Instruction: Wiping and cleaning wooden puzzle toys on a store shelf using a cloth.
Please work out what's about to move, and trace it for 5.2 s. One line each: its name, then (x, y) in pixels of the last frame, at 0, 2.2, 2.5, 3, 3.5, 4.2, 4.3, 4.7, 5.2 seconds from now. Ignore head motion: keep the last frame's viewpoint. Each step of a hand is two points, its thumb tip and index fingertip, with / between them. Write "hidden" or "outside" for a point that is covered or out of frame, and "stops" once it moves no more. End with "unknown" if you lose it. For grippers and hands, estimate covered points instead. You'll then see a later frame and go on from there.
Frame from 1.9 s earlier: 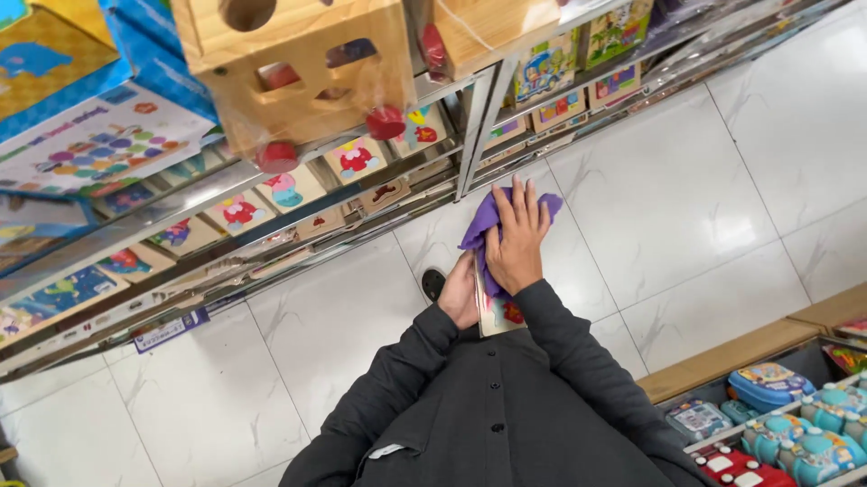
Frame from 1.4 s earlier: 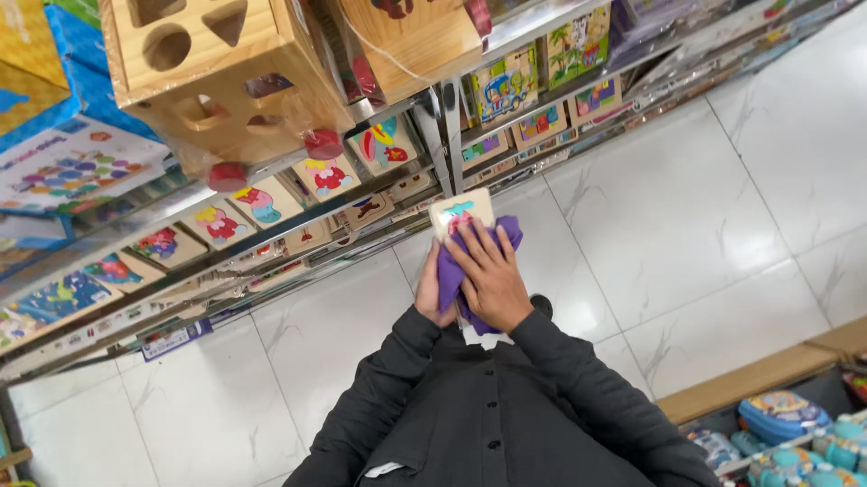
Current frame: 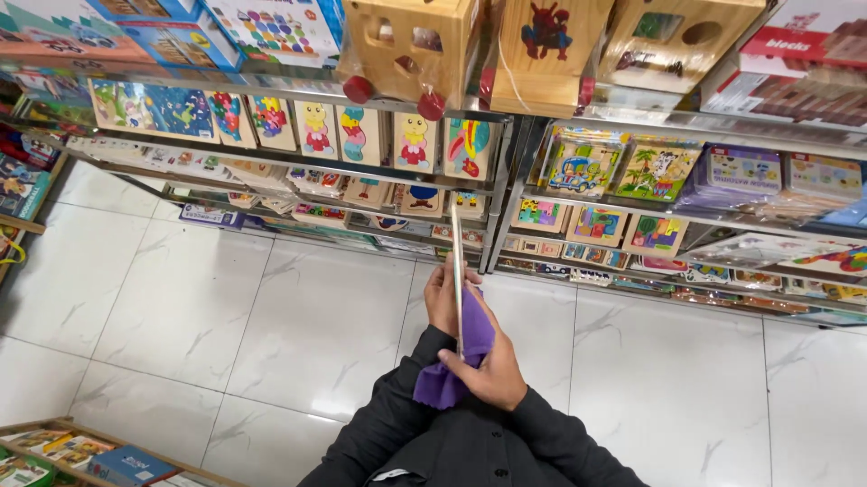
purple cloth: (461, 352) (509, 300) (535, 310) (550, 326) (554, 324) (493, 253) (495, 264) (478, 216) (486, 247)
wooden airplane puzzle board: (458, 281) outside outside outside outside outside outside hidden hidden
wooden airplane puzzle board: (469, 146) (469, 146) (469, 146) (469, 146) (472, 148) (485, 263) (478, 264) (471, 246) (468, 266)
left hand: (450, 258)/(462, 266) outside (441, 145)/(437, 143) (483, 137)/(426, 116) (470, 133)/(457, 119) (457, 256)/(467, 248) (440, 252)/(464, 247) (424, 243)/(453, 236) (429, 263)/(451, 254)
right hand: (446, 352)/(469, 291) (532, 302)/(526, 304) (554, 305)/(579, 296) (572, 325)/(592, 316) (572, 322)/(587, 312) (477, 261)/(482, 228) (449, 267)/(459, 229) (443, 230)/(459, 188) (438, 239)/(453, 198)

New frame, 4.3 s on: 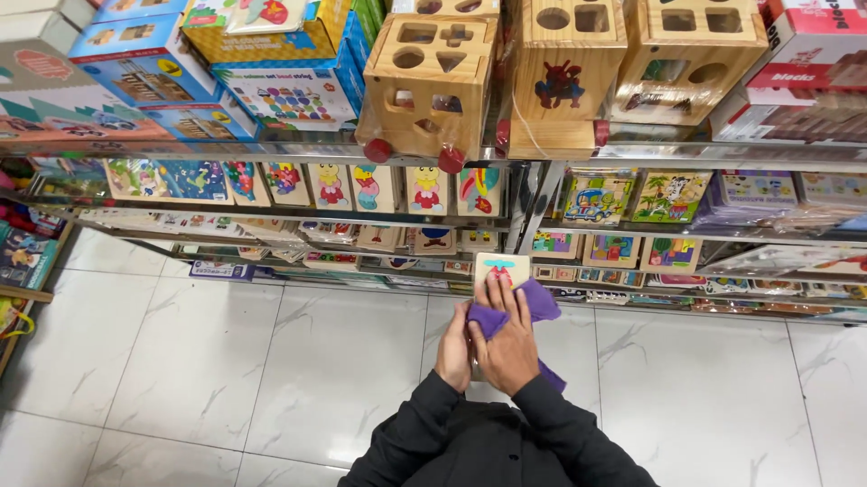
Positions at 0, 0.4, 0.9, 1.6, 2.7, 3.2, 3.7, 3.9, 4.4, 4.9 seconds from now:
purple cloth: (522, 318) (499, 272) (510, 301) (530, 317) (494, 355) (512, 349) (500, 343) (504, 347) (518, 354) (540, 340)
wooden airplane puzzle board: (499, 311) (490, 297) (490, 317) (509, 348) (261, 74) (253, 41) (243, 0) stops
left hand: (461, 304)/(483, 296) (447, 299)/(471, 286) (453, 317)/(471, 303) (490, 336)/(491, 319) (229, 50)/(214, 60) unknown
right hand: (477, 324)/(482, 285) (466, 287)/(479, 247) (462, 297)/(473, 256) (547, 266)/(518, 249) (513, 304)/(490, 303) (541, 305)/(519, 298) (522, 298)/(500, 294) (526, 303)/(505, 299) (544, 310)/(520, 304) (570, 326)/(562, 311)

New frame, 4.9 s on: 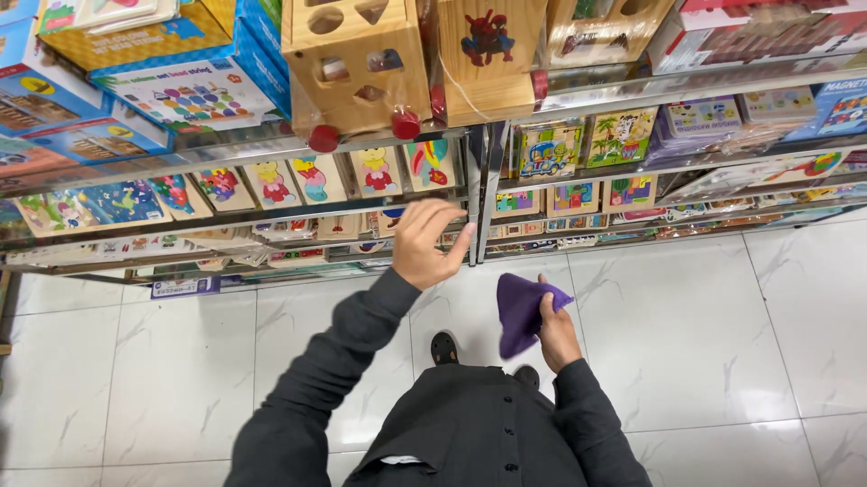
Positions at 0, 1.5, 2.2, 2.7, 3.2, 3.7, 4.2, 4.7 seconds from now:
purple cloth: (523, 311) (453, 281) (377, 311) (440, 273) (441, 303) (402, 285) (364, 345) (456, 325)
wooden airplane puzzle board: (432, 162) (394, 248) (367, 259) (406, 310) (418, 315) (409, 313) (323, 276) (374, 304)
left hand: (464, 216)/(455, 205) (384, 253)/(389, 237) (319, 266)/(359, 247) (398, 301)/(399, 279) (403, 306)/(393, 280) (373, 302)/(406, 285) (280, 290)/(350, 247) (359, 303)/(362, 291)
right hand: (550, 292)/(539, 277) (438, 296)/(441, 277) (381, 327)/(350, 294) (447, 267)/(427, 263) (433, 308)/(413, 300) (373, 297)/(367, 254) (352, 363)/(325, 335) (491, 295)/(463, 282)

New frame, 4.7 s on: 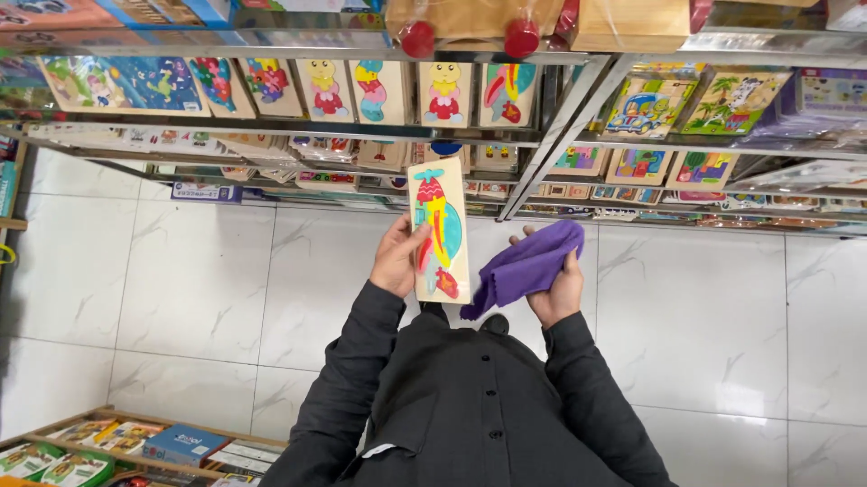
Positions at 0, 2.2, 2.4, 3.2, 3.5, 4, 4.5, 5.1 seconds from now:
purple cloth: (526, 268) (589, 289) (587, 279) (627, 344) (620, 324) (471, 225) (443, 214) (503, 248)
wooden airplane puzzle board: (440, 230) outside hidden hidden hidden hidden hidden hidden
wooden airplane puzzle board: (508, 93) (508, 93) (508, 93) (508, 93) (504, 75) (492, 170) (452, 225) (467, 207)
left hand: (424, 226)/(425, 213) outside unknown
right hand: (575, 242)/(542, 223) (624, 273)/(609, 252) (622, 272)/(605, 258) (648, 333)/(641, 319) (634, 319)/(630, 302) (484, 238)/(478, 197) (462, 234)/(442, 195) (503, 236)/(492, 217)

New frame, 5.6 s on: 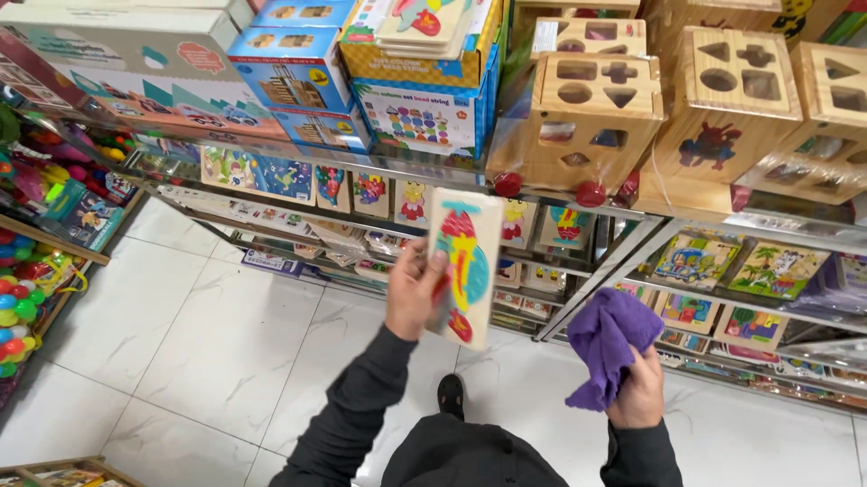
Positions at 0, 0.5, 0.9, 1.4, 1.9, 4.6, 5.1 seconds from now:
purple cloth: (610, 341) (633, 394) (633, 415) (625, 405) (617, 399) (623, 408) (606, 399)
wooden airplane puzzle board: (462, 266) outside outside outside (423, 13) outside outside
left hand: (441, 254)/(439, 241) outside outside (455, 3)/outside (456, 6)/outside (449, 14)/outside (428, 37)/outside
right hand: (625, 342)/(619, 313) (647, 397)/(644, 376) (647, 413)/(644, 397) (635, 402)/(633, 385) (627, 394)/(625, 379) (631, 405)/(630, 388) (614, 396)/(616, 380)

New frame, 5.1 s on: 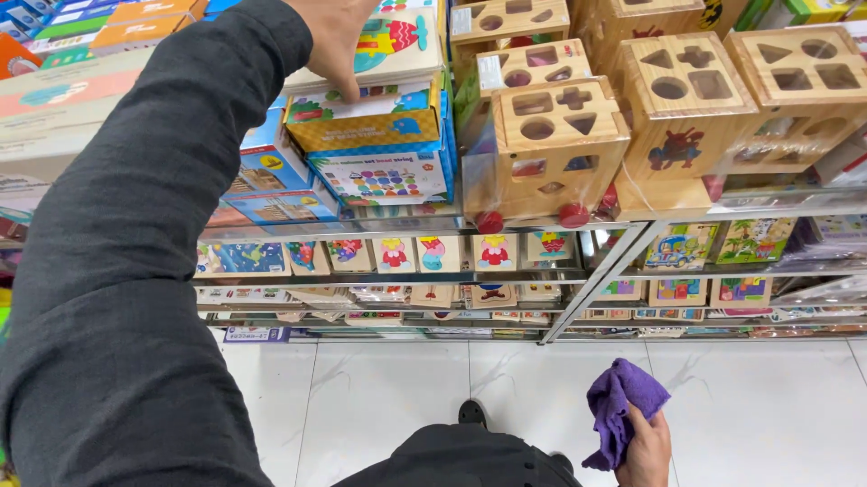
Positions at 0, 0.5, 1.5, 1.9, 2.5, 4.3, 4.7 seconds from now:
purple cloth: (622, 407) (583, 385) (717, 467) (649, 400) (511, 335) (601, 399) (610, 403)
wooden airplane puzzle board: (373, 43) (381, 77) hidden hidden hidden hidden hidden
wooden airplane puzzle board: (550, 246) (550, 246) (546, 226) (543, 296) (524, 370) hidden (353, 46)
left hand: (354, 96)/(379, 9) (381, 125)/(379, 98) (550, 217)/(529, 215) (540, 304)/(534, 297) (486, 366)/(499, 341) unknown
right hand: (630, 402)/(626, 384) (595, 375)/(594, 355) (730, 466)/(722, 445) (647, 398)/(653, 373) (519, 363)/(505, 328) (627, 398)/(612, 380) (637, 403)/(621, 384)

